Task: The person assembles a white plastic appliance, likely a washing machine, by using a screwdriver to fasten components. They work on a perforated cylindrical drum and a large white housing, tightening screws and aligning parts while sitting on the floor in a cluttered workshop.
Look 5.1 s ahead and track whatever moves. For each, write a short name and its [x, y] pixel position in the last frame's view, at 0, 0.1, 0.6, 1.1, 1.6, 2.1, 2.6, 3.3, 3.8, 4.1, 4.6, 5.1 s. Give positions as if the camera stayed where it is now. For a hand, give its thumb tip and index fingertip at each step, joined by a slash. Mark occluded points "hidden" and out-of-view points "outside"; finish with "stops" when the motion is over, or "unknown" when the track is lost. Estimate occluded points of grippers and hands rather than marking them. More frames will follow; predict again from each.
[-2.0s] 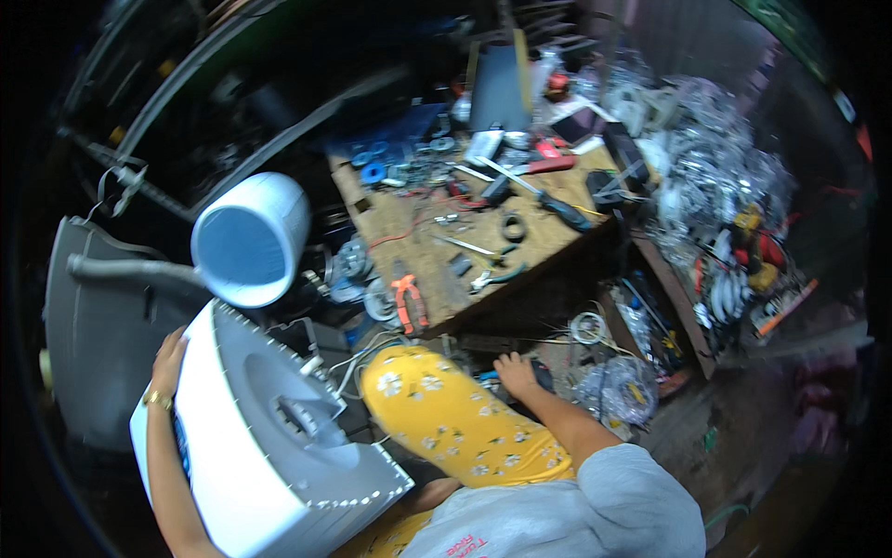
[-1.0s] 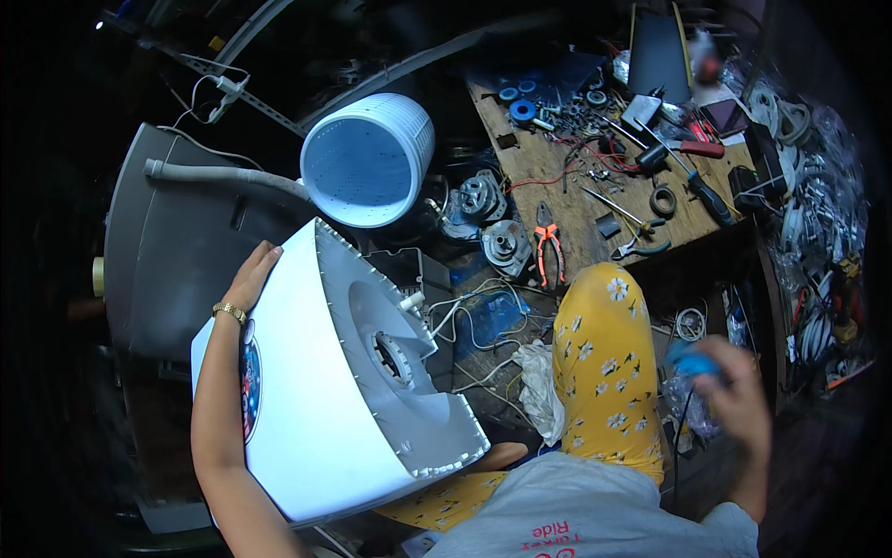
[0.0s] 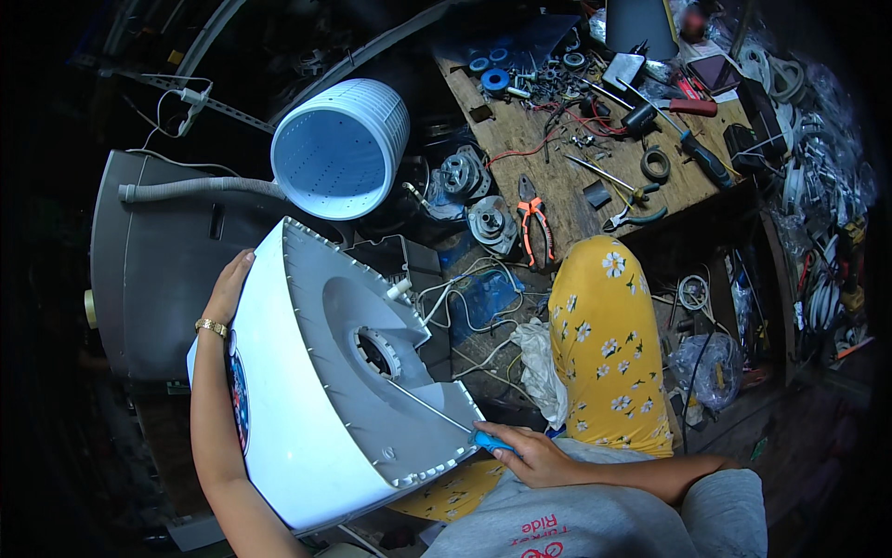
white plastic washer tub: [323, 377] [324, 375] [322, 382] [313, 393] [312, 390] [313, 393] [316, 403] [312, 405] [307, 399] [309, 392] [310, 388] [306, 408]
blue-handled screwdriver: [460, 427] [460, 426] [456, 421] [457, 409] [439, 374] [474, 400] [452, 423] [442, 412] [434, 404] [440, 395] [423, 387] [435, 382]
round black rubber seal: [376, 353] [377, 351] [376, 359] [382, 386] [379, 386] [382, 387] [383, 392] [382, 393] [383, 393] [382, 390] [385, 388] [386, 400]
left hand: [247, 256]/[251, 252] [248, 255]/[251, 252] [249, 261]/[252, 257] [277, 269]/[274, 261] [285, 264]/[282, 262] [274, 268]/[272, 265] [265, 278]/[264, 273] [267, 282]/[265, 276] [278, 271]/[276, 265] [284, 265]/[280, 262] [286, 266]/[283, 262] [264, 297]/[263, 287]
right hand: [496, 452]/[479, 422] [495, 452]/[478, 422] [489, 432]/[468, 409] [490, 412]/[467, 398] [462, 371]/[444, 364] [511, 393]/[500, 374] [497, 448]/[479, 411] [449, 449]/[421, 412] [470, 413]/[447, 388] [471, 405]/[449, 383] [443, 390]/[432, 372] [465, 386]/[466, 365]

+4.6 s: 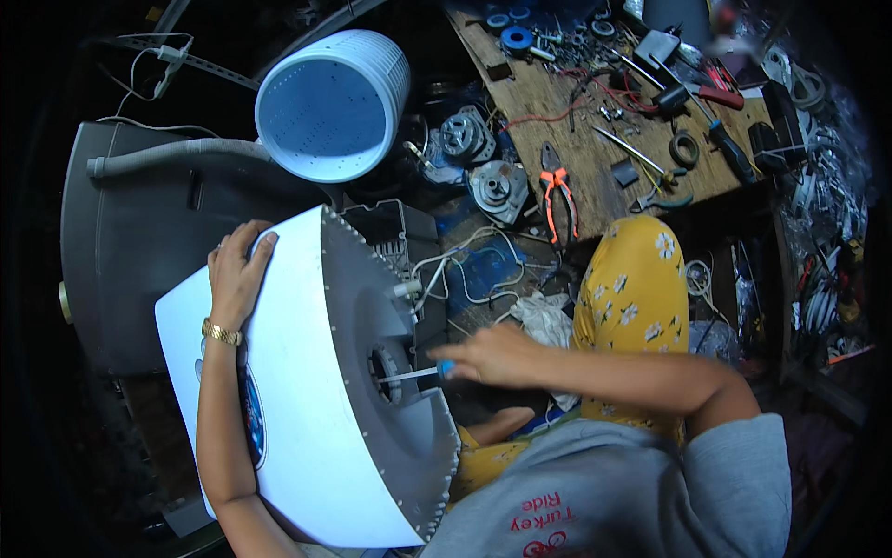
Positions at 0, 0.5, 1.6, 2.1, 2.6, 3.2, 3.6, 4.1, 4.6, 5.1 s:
white plastic washer tub: [304, 377] [302, 403] [309, 506] [299, 506] [284, 488] [279, 480] [288, 489] [293, 498] [300, 520] [321, 515]
blue-handled screwdriver: [429, 371] [445, 366] [480, 455] [441, 483] [390, 491] [441, 438] [449, 436] [466, 410] [511, 421] [657, 405]
round black rubber seal: [387, 374] [392, 389] [406, 507] [394, 514] [377, 500] [360, 485] [383, 491] [387, 500] [390, 508] [394, 517]
left hand: [273, 237]/[269, 231] [249, 277]/[247, 263] [273, 510]/[254, 444] [278, 513]/[255, 448] [301, 510]/[271, 449] [281, 496]/[255, 453] [291, 489]/[261, 443] [299, 487]/[270, 444] [302, 498]/[280, 466] [258, 552]/[250, 509]
right hand: [451, 374]/[437, 353] [477, 371]/[477, 347] [560, 451]/[517, 437] [503, 485]/[465, 467] [430, 481]/[421, 469] [502, 440]/[457, 435] [481, 445]/[468, 423] [496, 417]/[478, 396] [537, 425]/[515, 405] [667, 423]/[668, 398]

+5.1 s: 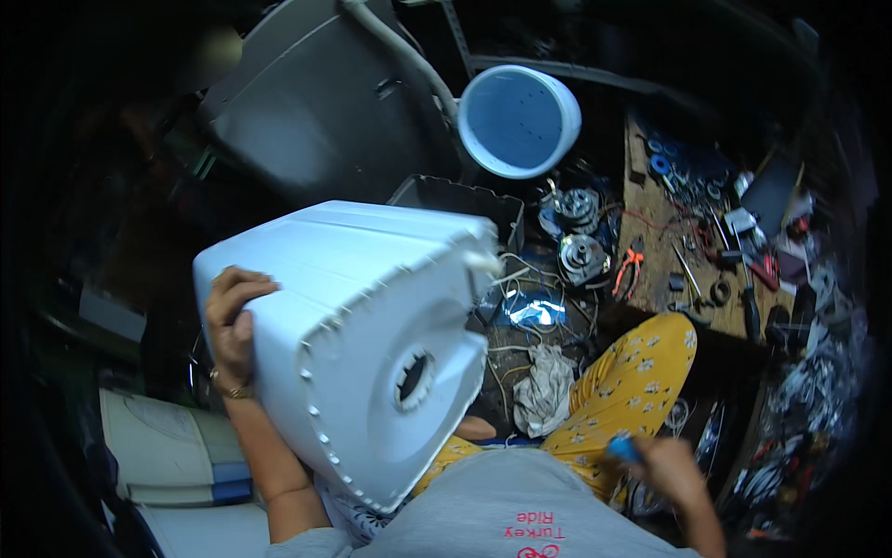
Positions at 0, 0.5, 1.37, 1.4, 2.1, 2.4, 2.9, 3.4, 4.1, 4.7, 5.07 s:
white plastic washer tub: [348, 338] [385, 316] [374, 294] [374, 293] [365, 279] [361, 267] [363, 289] [358, 297] [349, 300] stops
blue-handled screwdriver: [622, 448] [542, 383] [520, 345] [519, 345] [495, 376] [475, 365] [514, 386] [489, 384] [482, 341] [475, 337] [459, 329]
round black rubber seal: [413, 379] [442, 390] hidden hidden [426, 341] [428, 339] [431, 336] stops
left hand: [256, 319]/[275, 290] [289, 332]/[300, 309] [277, 356]/[287, 336] [276, 358]/[286, 337] [302, 307]/[308, 294] [334, 277]/[336, 263] [327, 243]/[338, 240] [335, 228]/[347, 229] [353, 213]/[362, 218] [354, 212]/[362, 219] [360, 220]/[367, 224]
right hand: [623, 466]/[631, 447] [584, 393]/[575, 375] [556, 342]/[548, 334] [555, 340]/[547, 332] [524, 392]/[519, 371] [499, 387]/[496, 367] [537, 409]/[531, 385] [517, 414]/[508, 383] [528, 358]/[500, 332] [518, 348]/[493, 329] [494, 331]/[494, 324]

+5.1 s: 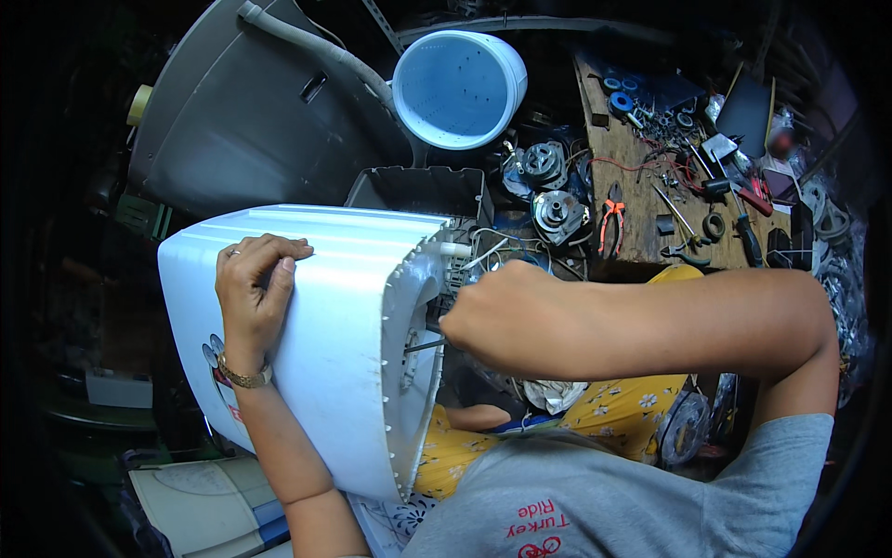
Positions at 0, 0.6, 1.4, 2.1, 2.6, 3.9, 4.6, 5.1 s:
white plastic washer tub: [309, 342] [316, 311] [318, 291] [330, 275] [327, 279] [361, 318] [328, 364] [335, 357]
blue-handled screwdriver: [432, 345] [476, 396] [470, 358] [442, 366] hidden hidden hidden hidden
round black rubber seal: [411, 359] [414, 346] [407, 337] hidden hidden hidden [327, 399] [380, 352]
left hand: [292, 256]/[304, 255] [310, 247]/[316, 250] [303, 260]/[308, 253] [307, 258]/[305, 257] [307, 257]/[307, 255] [160, 374]/[146, 348] [512, 461]/[528, 380] [387, 336]/[381, 325]
right hand: [471, 339]/[469, 328] [480, 381]/[457, 350] [501, 373]/[482, 350] [454, 376]/[453, 356] [400, 377]/[396, 355] [520, 351]/[500, 331] [545, 389]/[526, 325] [498, 422]/[537, 377]

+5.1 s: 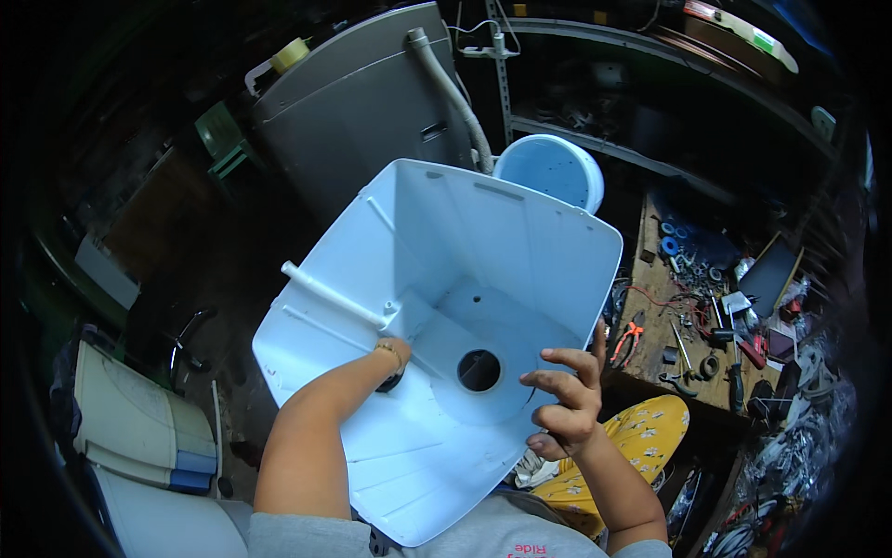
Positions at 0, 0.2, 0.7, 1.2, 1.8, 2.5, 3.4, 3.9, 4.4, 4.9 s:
white plastic washer tub: [439, 342] [462, 334] [470, 349] [470, 349] [450, 334] [337, 313] [444, 288] [396, 292] [187, 265] [177, 317]
round black rubber seal: [389, 377] [394, 373] [486, 286] [724, 284] [663, 352] stops
white cloth rag: [534, 469] [534, 469] [534, 469] [534, 469] [534, 469] [534, 469] [534, 469] [534, 469] [534, 469] [526, 442]
left hand: [399, 367]/[397, 356] [395, 364]/[398, 359] [461, 259]/[462, 238] [597, 392]/[588, 286] [268, 271]/[288, 239] [167, 231]/[178, 234] [331, 173]/[328, 170] [266, 185]/[267, 201] [55, 190]/[63, 213] unknown
right hand: [519, 440]/[553, 419] [521, 429]/[549, 414] [569, 306]/[596, 256] [716, 296]/[738, 280] [603, 355]/[626, 333] [467, 367]/[464, 358] [485, 390]/[504, 368] [455, 410]/[464, 370] [419, 414]/[403, 396] [515, 436]/[516, 428]

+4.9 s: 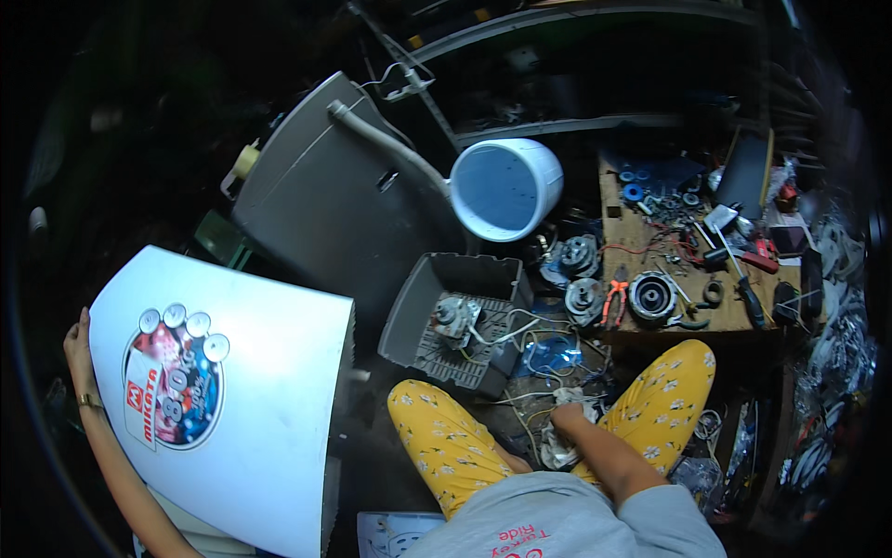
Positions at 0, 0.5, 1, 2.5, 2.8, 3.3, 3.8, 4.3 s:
white plastic washer tub: [223, 398] [328, 380] [354, 344] [373, 354] [361, 381] [342, 388] [352, 369] [364, 360]
white cloth rag: [563, 430] [556, 427] [481, 375] [464, 424] [446, 435] [450, 445] [456, 440] [460, 436]
left hand: [83, 308]/[92, 326] [166, 306]/[179, 322] [222, 268]/[217, 297] [231, 276]/[224, 295] [284, 205]/[298, 174] [424, 218]/[410, 224] [448, 215]/[424, 233] [480, 230]/[451, 238]
right hand: [555, 427]/[555, 420] [540, 390]/[542, 395] [448, 394]/[440, 375] [435, 392]/[425, 382] [396, 423]/[389, 416] [422, 431]/[415, 421] [469, 379]/[445, 377] [449, 434]/[436, 421]

